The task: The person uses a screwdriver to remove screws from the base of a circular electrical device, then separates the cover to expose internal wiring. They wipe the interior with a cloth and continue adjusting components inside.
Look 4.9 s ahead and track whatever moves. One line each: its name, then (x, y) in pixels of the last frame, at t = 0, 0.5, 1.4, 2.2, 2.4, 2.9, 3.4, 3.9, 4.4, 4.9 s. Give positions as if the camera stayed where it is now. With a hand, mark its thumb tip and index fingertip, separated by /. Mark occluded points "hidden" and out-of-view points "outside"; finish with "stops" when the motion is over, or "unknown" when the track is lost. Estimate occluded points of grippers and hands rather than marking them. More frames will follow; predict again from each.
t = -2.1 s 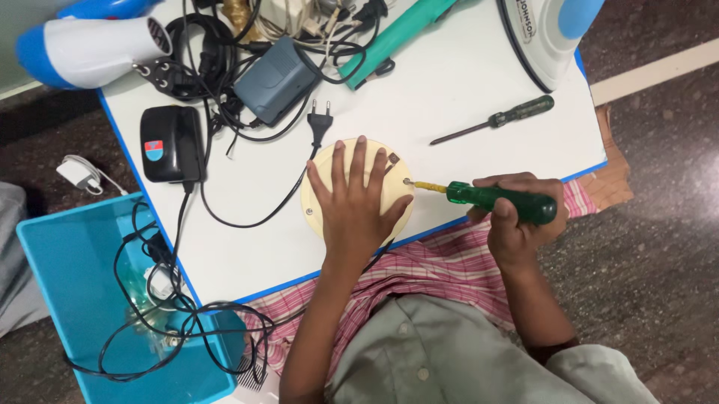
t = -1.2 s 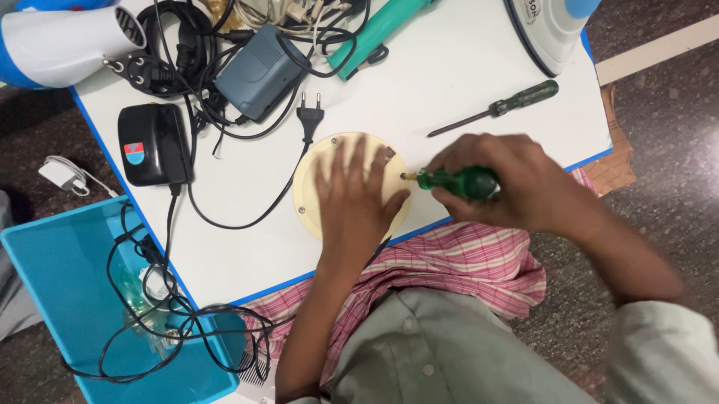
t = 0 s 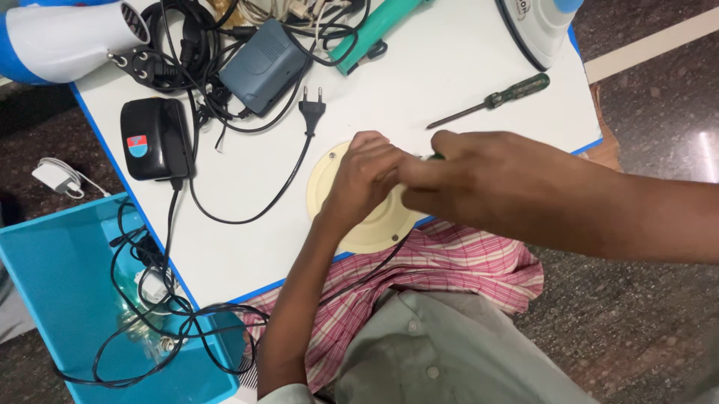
green screwdriver with yellow shaft: (433, 159) (427, 187) (410, 173) (423, 149) (437, 162) (441, 148) (424, 156) (423, 143) (445, 174) (451, 148)
left hand: (407, 173)/(404, 162) (408, 176)/(408, 163) (401, 155)/(390, 148) (413, 151)/(416, 129) (415, 151)/(409, 142) (408, 149)/(416, 135) (409, 150)/(399, 141) (404, 141)/(386, 137) (400, 140)/(404, 123) (410, 148)/(411, 131)
right hand: (447, 210)/(409, 192) (466, 206)/(435, 193) (471, 202)/(395, 191) (485, 141)/(441, 132) (450, 200)/(429, 125) (499, 155)/(426, 142) (472, 166)/(457, 142) (426, 172)/(418, 110) (459, 187)/(413, 142) (470, 179)/(426, 168)

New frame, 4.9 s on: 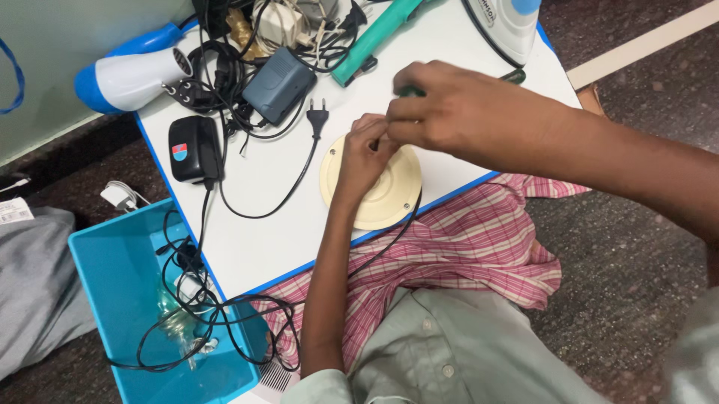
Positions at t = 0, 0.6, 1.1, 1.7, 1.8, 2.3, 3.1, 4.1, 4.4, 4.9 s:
round cream and pink extension cord reel: (370, 181) (369, 178) (368, 178) (360, 180) (358, 183) (352, 193) (277, 134) (336, 208) (329, 211) (343, 207)
green screwdriver with yellow shaft: (406, 103) (414, 120) (451, 145) (451, 127) (478, 118) (393, 113) stops
dark green screwdriver with dark shaft: (508, 79) (508, 79) (508, 79) (508, 79) (508, 79) (508, 79) (508, 79) (508, 79) (508, 79) (470, 97)
small silver screw: hidden hidden hidden hidden hidden hidden hidden hidden (419, 70) (426, 51)
left hand: (401, 141)/(399, 124) (401, 137)/(393, 112) (376, 132)/(385, 103) (384, 133)/(381, 108) (374, 134)/(349, 122) (356, 173)/(320, 150) (332, 159)/(336, 154) (320, 202)/(288, 189) (310, 203)/(284, 193) (313, 204)/(293, 197)
right hand: (430, 134)/(392, 126) (425, 135)/(409, 104) (471, 174)/(460, 147) (499, 160)/(483, 129) (496, 135)/(512, 101) (379, 77)/(387, 56) (333, 111)/(305, 107) (420, 70)/(407, 23) (427, 69)/(417, 13) (430, 85)/(442, 68)

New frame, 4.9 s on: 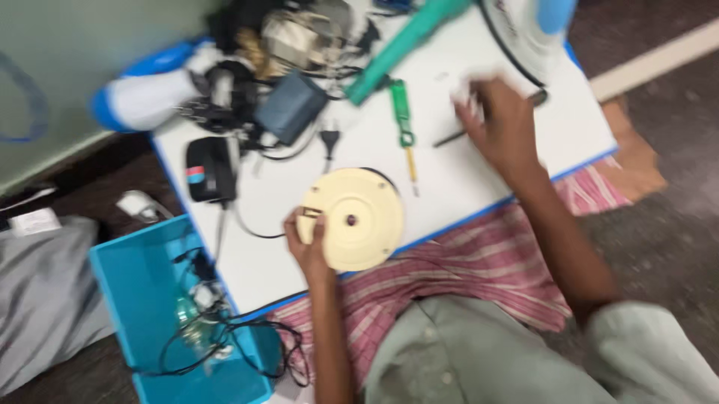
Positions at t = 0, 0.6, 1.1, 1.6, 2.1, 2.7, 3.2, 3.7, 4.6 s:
round cream and pink extension cord reel: (351, 219) (355, 202) (357, 192) (353, 181) (367, 191) (371, 186) (372, 187) (366, 192) (353, 187)
green screwdriver with yellow shaft: (406, 132) (441, 126) (467, 165) (462, 156) (481, 160) (490, 213) (472, 214) (439, 201) (404, 126)
dark green screwdriver with dark shaft: (489, 123) (503, 107) stops
left hand: (321, 215)/(301, 206) (387, 255)/(351, 194) (398, 230)/(361, 193) (345, 205)/(305, 182) (348, 207)/(317, 178) (346, 199)/(325, 177) (347, 202)/(325, 177) (344, 211)/(319, 200) (395, 152)/(396, 140)
right hand: (447, 103)/(460, 87) (439, 146)/(435, 112) (462, 162)/(471, 147) (455, 157)/(480, 144) (479, 165)/(503, 152) (471, 211)/(489, 200) (448, 210)/(459, 203) (418, 197)/(430, 187) (407, 168)/(402, 91)

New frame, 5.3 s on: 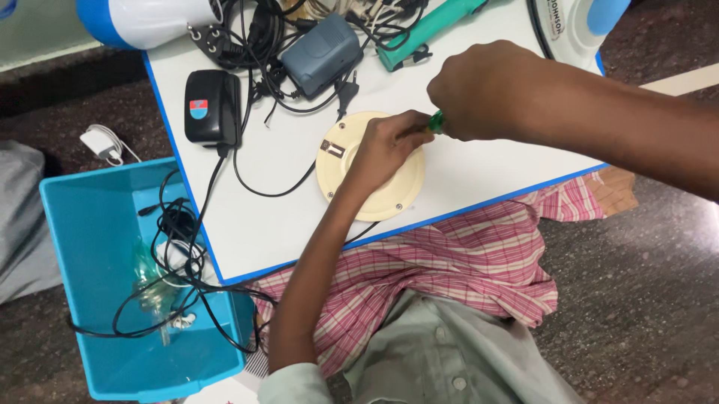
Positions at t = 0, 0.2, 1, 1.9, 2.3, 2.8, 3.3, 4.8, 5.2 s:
green screwdriver with yellow shaft: (438, 121) (438, 124) (391, 89) (437, 100) (468, 116) (447, 119) (435, 118) (441, 127) (438, 123)
left hand: (427, 137)/(430, 124) (422, 138)/(431, 120) (396, 118)/(392, 104) (421, 168)/(398, 103) (424, 178)/(408, 115) (416, 149)/(432, 125) (416, 150)/(420, 129) (419, 142)/(423, 122) (419, 141)/(413, 128)
right hand: (457, 125)/(473, 109) (462, 119)/(462, 116) (434, 110)/(412, 103) (498, 110)/(445, 97) (514, 131)/(476, 103) (486, 127)/(447, 102) (455, 132)/(480, 111) (507, 153)/(461, 143) (491, 148)/(457, 102)

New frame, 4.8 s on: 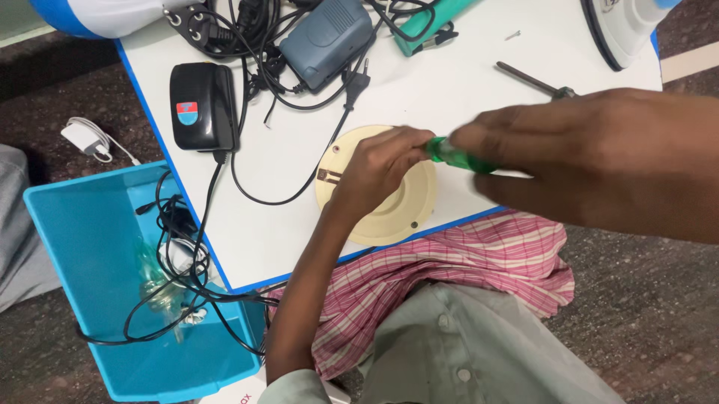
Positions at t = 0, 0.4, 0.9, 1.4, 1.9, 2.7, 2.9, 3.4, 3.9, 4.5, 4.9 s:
green screwdriver with yellow shaft: (456, 153) (452, 144) (449, 167) (473, 138) (475, 141) (489, 142) (488, 132) (478, 126) (487, 106) (485, 110) (485, 112)
left hand: (428, 156)/(432, 134) (427, 153)/(421, 139) (422, 156)/(416, 141) (414, 148)/(430, 127) (409, 142)/(424, 124) (395, 122)/(404, 96) (396, 123)/(405, 97) (398, 126)/(406, 98) stops
right hand: (536, 188)/(480, 174) (516, 176)/(475, 121) (480, 201)/(442, 118) (525, 156)/(491, 108) (595, 148)/(496, 119) (559, 167)/(526, 116) (556, 159)/(528, 108) (566, 130)/(518, 87) (547, 111)/(525, 64) (565, 111)/(521, 67) (558, 111)/(523, 67)

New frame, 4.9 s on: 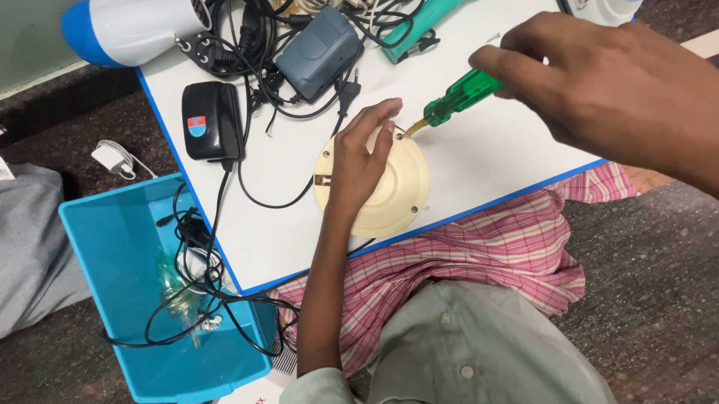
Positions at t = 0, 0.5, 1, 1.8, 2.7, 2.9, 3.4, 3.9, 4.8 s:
green screwdriver with yellow shaft: (456, 99) (448, 101) (445, 105) (409, 117) (418, 144) (429, 123) (413, 116) (427, 132) (422, 124)
left hand: (391, 125)/(397, 100) (391, 126)/(397, 101) (391, 125)/(397, 101) (405, 130)/(395, 119) (399, 127)/(390, 119) (400, 130)/(390, 117) (403, 120)/(397, 113) (399, 126)/(403, 109) (408, 130)/(404, 114)
right hand: (522, 92)/(484, 55) (534, 96)/(470, 61) (528, 102)/(466, 68) (453, 114)/(419, 82) (446, 169)/(396, 130) (452, 149)/(418, 128) (429, 147)/(431, 98) (455, 143)/(460, 127) (450, 126)/(422, 103)

